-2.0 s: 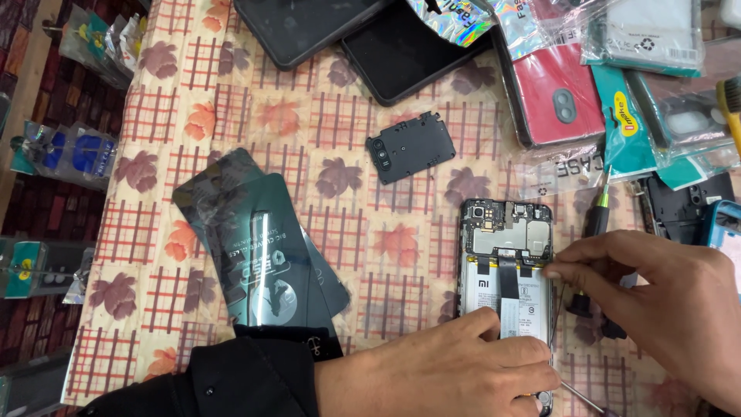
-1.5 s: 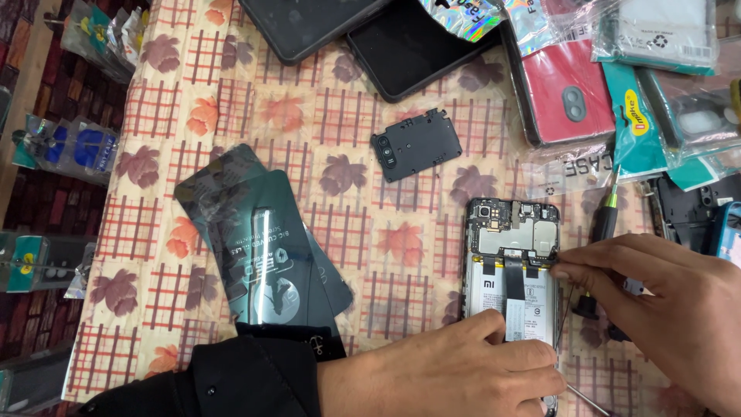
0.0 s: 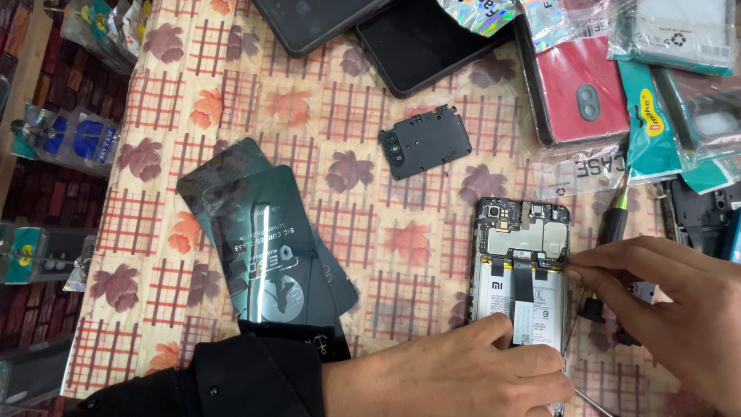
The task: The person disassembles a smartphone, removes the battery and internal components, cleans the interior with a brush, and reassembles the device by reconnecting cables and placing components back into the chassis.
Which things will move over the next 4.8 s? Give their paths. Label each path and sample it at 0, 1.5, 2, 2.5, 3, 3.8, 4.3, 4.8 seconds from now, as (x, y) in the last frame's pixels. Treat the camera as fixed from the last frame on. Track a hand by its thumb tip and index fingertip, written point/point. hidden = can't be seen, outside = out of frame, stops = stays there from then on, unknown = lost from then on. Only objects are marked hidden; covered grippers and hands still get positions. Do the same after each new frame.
thin black antenna cable: (570, 329) (550, 357) (552, 362) (563, 333) (563, 330) (568, 330) (569, 343) (568, 330)
left hand: outside/(509, 401) (554, 329)/(560, 317) (552, 340)/(551, 326) (524, 289)/(525, 230) (523, 296)/(527, 231) (529, 304)/(527, 237) (532, 305)/(530, 237) (523, 292)/(521, 226)
right hand: (582, 274)/(575, 253) (571, 332)/(586, 312) (589, 372)/(581, 355) (580, 290)/(578, 260) (580, 275)/(574, 257) (585, 279)/(574, 254) (574, 283)/(568, 257) (588, 272)/(570, 249)

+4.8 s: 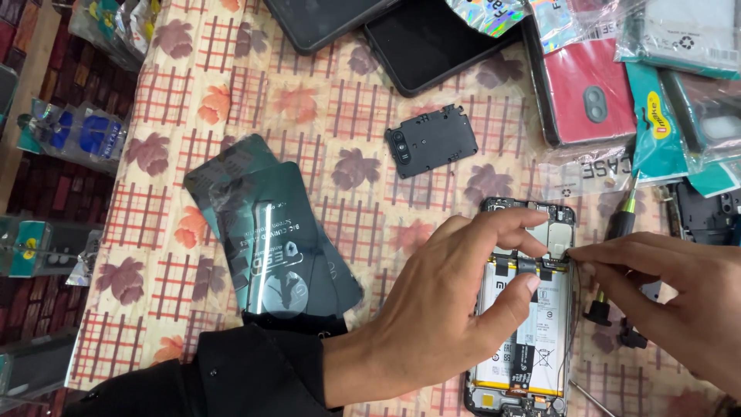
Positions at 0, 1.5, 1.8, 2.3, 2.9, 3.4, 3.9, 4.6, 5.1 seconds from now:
left hand: (530, 286)/(530, 220) (529, 289)/(532, 220) (532, 291)/(532, 222) (533, 294)/(533, 223) (535, 296)/(532, 222) (537, 300)/(532, 223) (535, 300)/(531, 224) (534, 326)/(530, 261) (540, 337)/(528, 262)
right hand: (595, 270)/(576, 247) (597, 276)/(582, 252) (596, 275)/(584, 252) (598, 274)/(586, 249) (596, 277)/(586, 247) (590, 274)/(582, 247) (593, 282)/(579, 252) (595, 283)/(585, 249) (598, 287)/(585, 253)

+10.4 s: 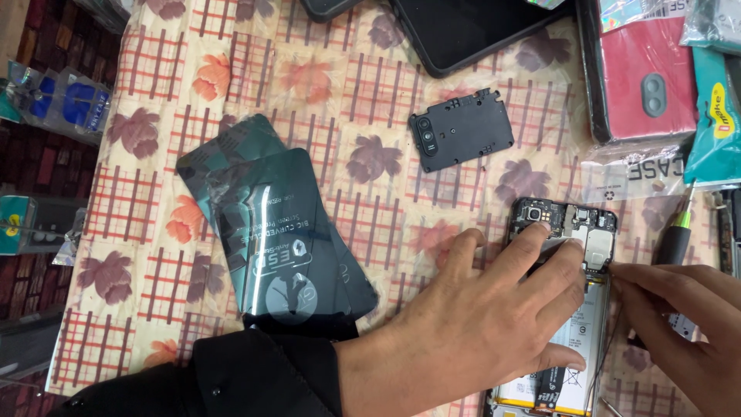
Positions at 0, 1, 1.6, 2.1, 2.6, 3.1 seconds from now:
thin black antenna cable: (609, 342) (608, 342) (613, 340) (601, 349) (602, 342) (596, 361)
right hand: (626, 298)/(621, 266) (623, 301)/(619, 264) (636, 291)/(617, 263) (621, 304)/(617, 269) (619, 314)/(615, 273) (643, 315)/(620, 263)

